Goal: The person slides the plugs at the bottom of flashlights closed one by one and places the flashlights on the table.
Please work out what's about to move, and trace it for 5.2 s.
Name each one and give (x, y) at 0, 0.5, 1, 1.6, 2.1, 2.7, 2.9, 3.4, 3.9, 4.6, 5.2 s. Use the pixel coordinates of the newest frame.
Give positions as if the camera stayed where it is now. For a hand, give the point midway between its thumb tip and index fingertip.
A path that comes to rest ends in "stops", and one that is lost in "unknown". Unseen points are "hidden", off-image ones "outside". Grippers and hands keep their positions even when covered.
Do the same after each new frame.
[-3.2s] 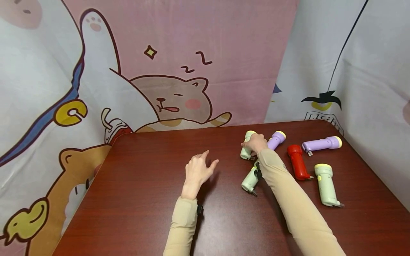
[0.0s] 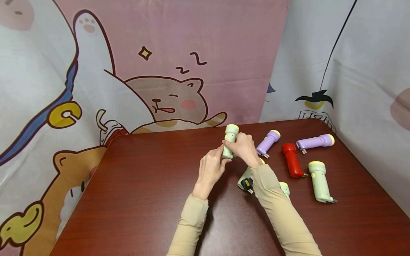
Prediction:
pale green flashlight: (230, 142) (229, 141) (229, 141) (229, 142) (228, 142) (229, 142) (229, 142) (229, 143) (229, 144) (218, 144) (194, 153)
left hand: (229, 152) (228, 153) (228, 153) (227, 154) (227, 154) (227, 154) (226, 154) (225, 154) (225, 156) (216, 155) (171, 149)
right hand: (230, 144) (230, 144) (230, 143) (229, 144) (229, 144) (229, 144) (229, 144) (229, 144) (228, 145) (218, 145) (195, 152)

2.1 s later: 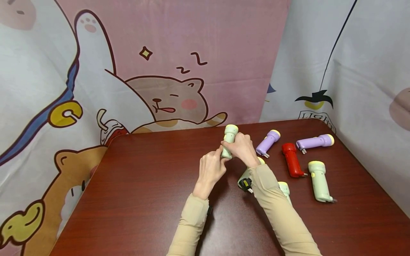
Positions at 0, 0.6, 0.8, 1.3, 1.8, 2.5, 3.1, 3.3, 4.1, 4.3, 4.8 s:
pale green flashlight: (229, 142) (229, 142) (229, 142) (229, 143) (229, 143) (218, 144) (195, 152) (186, 157) (180, 159) stops
left hand: (227, 154) (227, 154) (226, 154) (226, 154) (225, 156) (217, 155) (171, 148) (165, 150) (168, 154) (170, 154) (177, 154)
right hand: (229, 143) (229, 143) (229, 144) (230, 144) (229, 145) (219, 145) (195, 152) (187, 156) (179, 160) (179, 161) (188, 156)

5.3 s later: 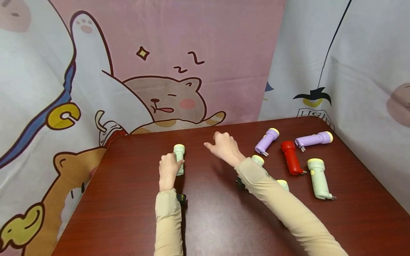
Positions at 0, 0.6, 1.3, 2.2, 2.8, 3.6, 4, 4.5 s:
pale green flashlight: (250, 172) (250, 172) (250, 173) (251, 165) (247, 161) (238, 150) (235, 145) (233, 145)
left hand: (182, 161) (182, 163) (182, 163) (181, 164) (182, 161) (181, 158) (191, 151) (221, 153)
right hand: (212, 144) (247, 159) (250, 168) (252, 164) (249, 161) (242, 150) (239, 146) (235, 145)

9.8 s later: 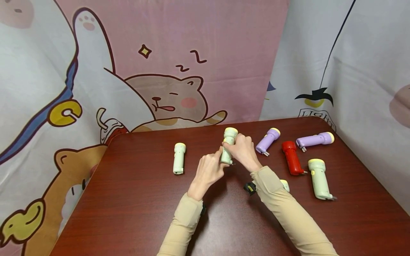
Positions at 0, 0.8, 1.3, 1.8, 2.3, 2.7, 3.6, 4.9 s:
pale green flashlight: (228, 146) (229, 146) (230, 146) (230, 146) (230, 147) (229, 149) (230, 152) (217, 155)
left hand: (227, 155) (226, 156) (226, 155) (226, 156) (226, 156) (228, 159) (198, 151) (180, 155)
right hand: (231, 145) (231, 146) (231, 145) (232, 145) (232, 146) (231, 148) (232, 151) (218, 154)

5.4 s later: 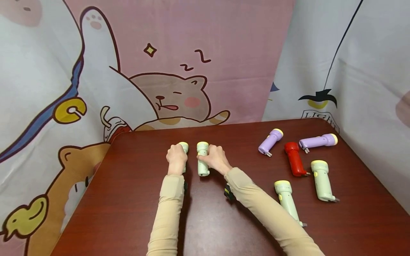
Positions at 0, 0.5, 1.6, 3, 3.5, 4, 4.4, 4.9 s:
pale green flashlight: (203, 159) (197, 158) (194, 157) stops
right hand: (204, 157) (198, 157) (194, 155) (197, 154) (198, 154) (205, 146) (227, 148) (258, 165)

